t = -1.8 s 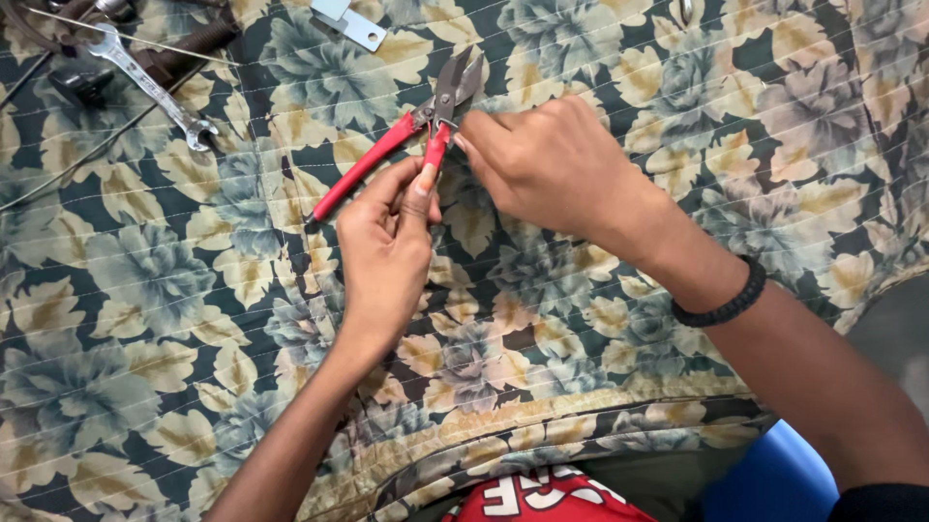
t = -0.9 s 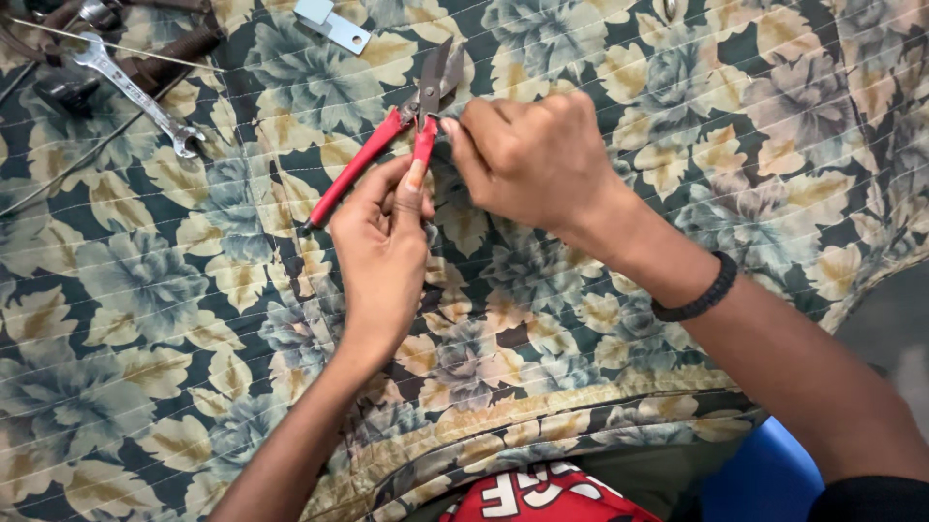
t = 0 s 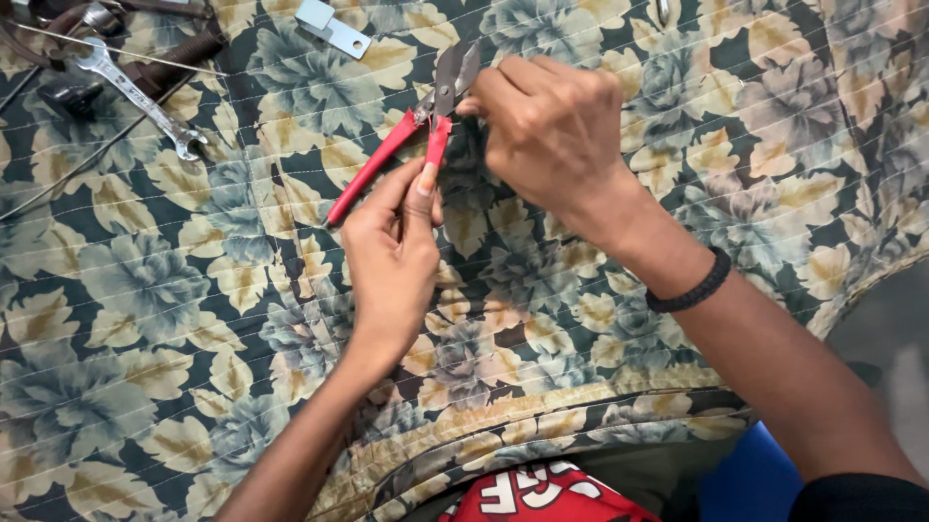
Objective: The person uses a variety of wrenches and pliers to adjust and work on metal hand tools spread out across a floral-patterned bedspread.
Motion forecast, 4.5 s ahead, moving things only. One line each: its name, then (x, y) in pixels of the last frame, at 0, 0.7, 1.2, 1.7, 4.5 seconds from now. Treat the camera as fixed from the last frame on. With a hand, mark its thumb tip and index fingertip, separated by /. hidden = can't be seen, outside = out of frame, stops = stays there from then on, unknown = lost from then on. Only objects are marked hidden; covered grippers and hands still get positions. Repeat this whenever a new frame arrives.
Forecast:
small wire spring: (456, 112) (448, 122) hidden hidden (496, 110)
left hand: (427, 178)/(438, 160) (432, 174)/(436, 189) (427, 170)/(447, 199) (412, 165)/(449, 192) (401, 146)/(430, 185)
right hand: (468, 83)/(495, 105) (463, 126)/(475, 123) (468, 117)/(489, 132) (450, 148)/(430, 120) outside/(655, 14)

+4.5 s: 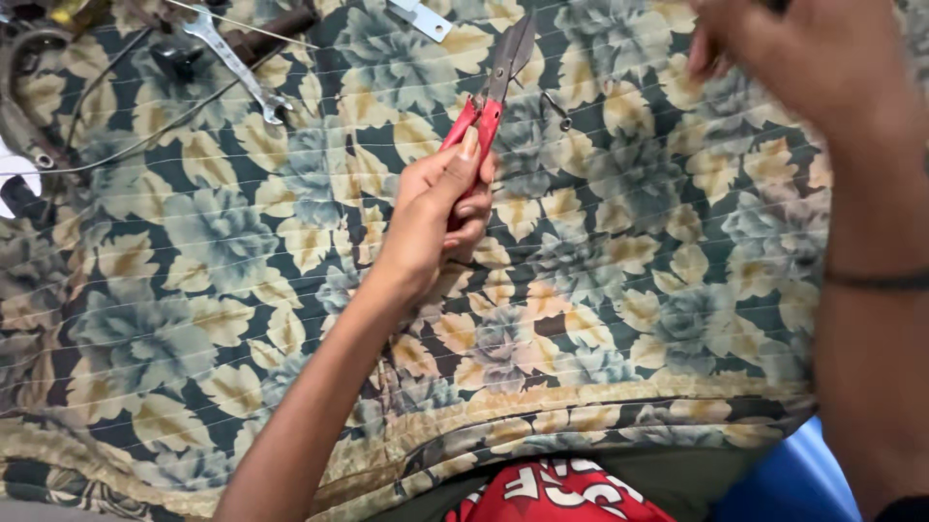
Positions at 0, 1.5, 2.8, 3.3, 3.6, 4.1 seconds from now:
red-handled pruning shears: (485, 110) (510, 135) (509, 141) (512, 143) (511, 141) (518, 144)
small wire spring: (559, 113) (553, 128) (523, 136) (525, 144) (525, 144) hidden
left hand: (466, 142)/(487, 181) (490, 168)/(501, 210) (509, 173)/(509, 206) (511, 180)/(514, 194) stops
right hand: outside/(721, 31) (569, 129)/(579, 130) (541, 160)/(551, 144) (547, 160)/(547, 144) (539, 156)/(536, 141) (572, 121)/(579, 113)

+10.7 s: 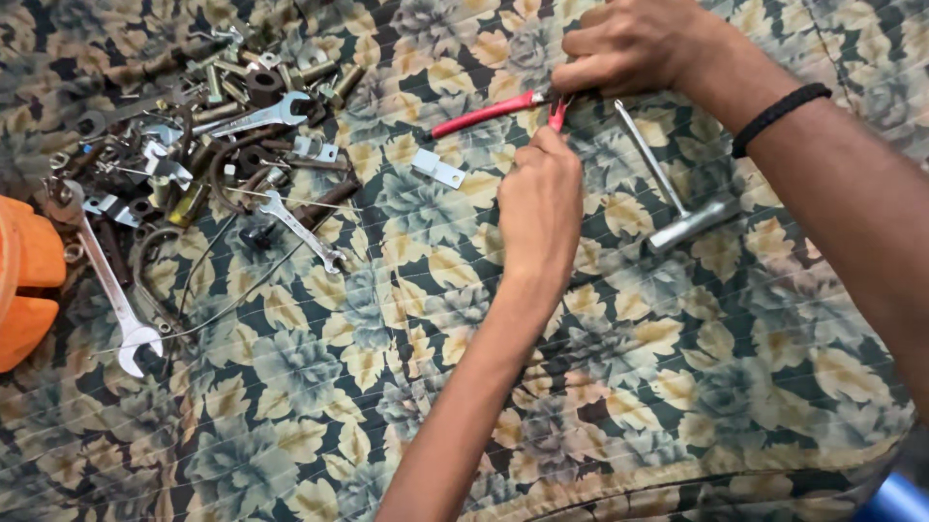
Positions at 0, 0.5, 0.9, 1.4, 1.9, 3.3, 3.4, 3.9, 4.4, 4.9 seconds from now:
red-handled pruning shears: (549, 104) (545, 106) (548, 108) (554, 105) (556, 107) (580, 131) (582, 130) (591, 221) (627, 211) (569, 192)
flat silver metal bracket: (438, 168) (438, 168) (438, 168) (438, 168) (438, 168) (438, 168) (438, 168) (435, 191) (448, 210) (448, 210)
left hand: (553, 141)/(539, 159) (550, 143)/(539, 161) (542, 150)/(536, 154) (548, 148)/(542, 143) (550, 153)/(543, 150) (565, 179)/(556, 186) (564, 180)/(556, 185) (594, 262)/(570, 280) (610, 259)/(595, 262) (573, 245)/(586, 245)
right hand: (581, 87)/(576, 83) (595, 89)/(589, 77) (596, 98)/(561, 84) (592, 107)/(601, 106) (584, 110)/(590, 126) (621, 111)/(617, 96) (623, 114)/(617, 99) (653, 41)/(649, 29) outside (606, 201)/(601, 153)

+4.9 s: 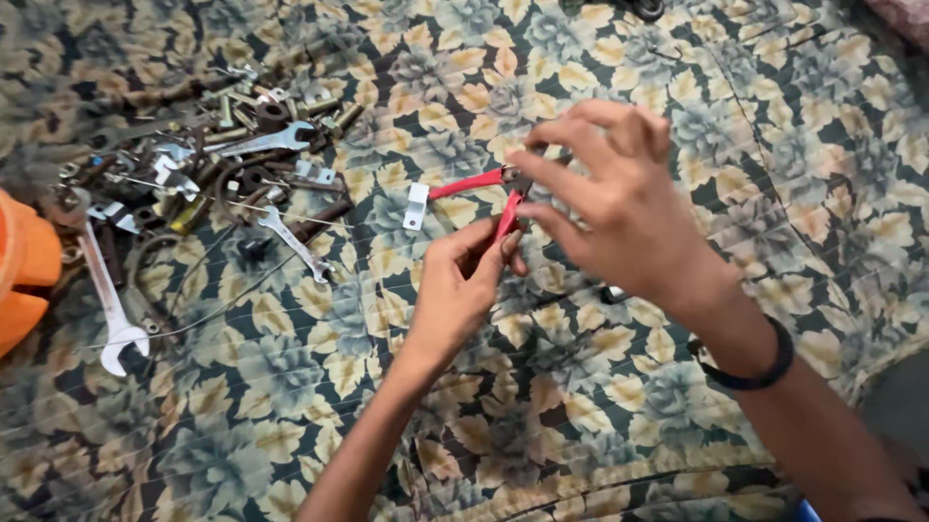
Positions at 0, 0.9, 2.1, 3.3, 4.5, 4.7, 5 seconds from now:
red-handled pruning shears: (509, 193) (495, 173) (512, 141) (513, 129) (503, 131) (508, 130) (489, 131)
left hand: (512, 236)/(524, 238) (484, 227)/(491, 194) (519, 181)/(535, 199) (516, 178)/(524, 181) (500, 177)/(503, 157) (499, 183)/(497, 148) (491, 180)/(505, 163)
right hand: (536, 197)/(530, 157) (527, 182)/(521, 217) (527, 148)/(524, 167) (517, 153)/(528, 184) (515, 149)/(522, 169) (514, 153)/(526, 169) (534, 139)/(532, 176)

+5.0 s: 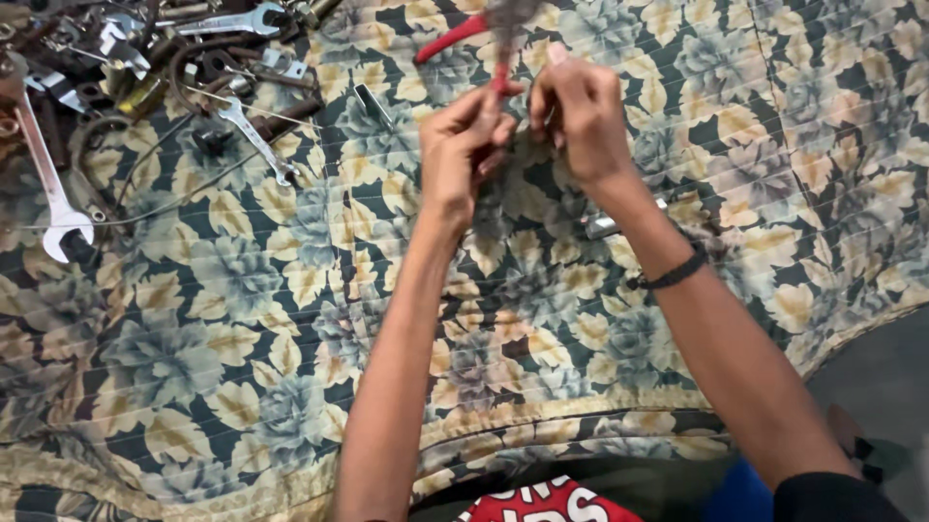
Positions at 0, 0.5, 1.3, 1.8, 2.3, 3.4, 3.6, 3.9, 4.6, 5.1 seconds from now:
red-handled pruning shears: (499, 41) (446, 42) (478, 78) (515, 120) (488, 114) (449, 78) (454, 78) (450, 76) (461, 79) (460, 79)
T-shaped steel socket wrench: (607, 220) (607, 220) (611, 102) (661, 110) (606, 153) (541, 165) (542, 160) (553, 135) (580, 79) (575, 96)
left hand: (492, 101)/(511, 84) (420, 108)/(461, 121) (470, 123)/(471, 90) (486, 147)/(494, 118) (467, 149)/(476, 132) (440, 101)/(461, 117) (440, 105)/(461, 121) (433, 107)/(466, 126) (435, 107)/(475, 111) (435, 109)/(475, 113)
right hand: (552, 58)/(541, 104) (568, 119)/(619, 84) (556, 95)/(533, 83) (572, 126)/(559, 115) (540, 139)/(538, 128) (485, 158)/(463, 103) (489, 156)/(464, 107) (526, 118)/(508, 98) (585, 84)/(586, 66) (564, 105)/(584, 67)

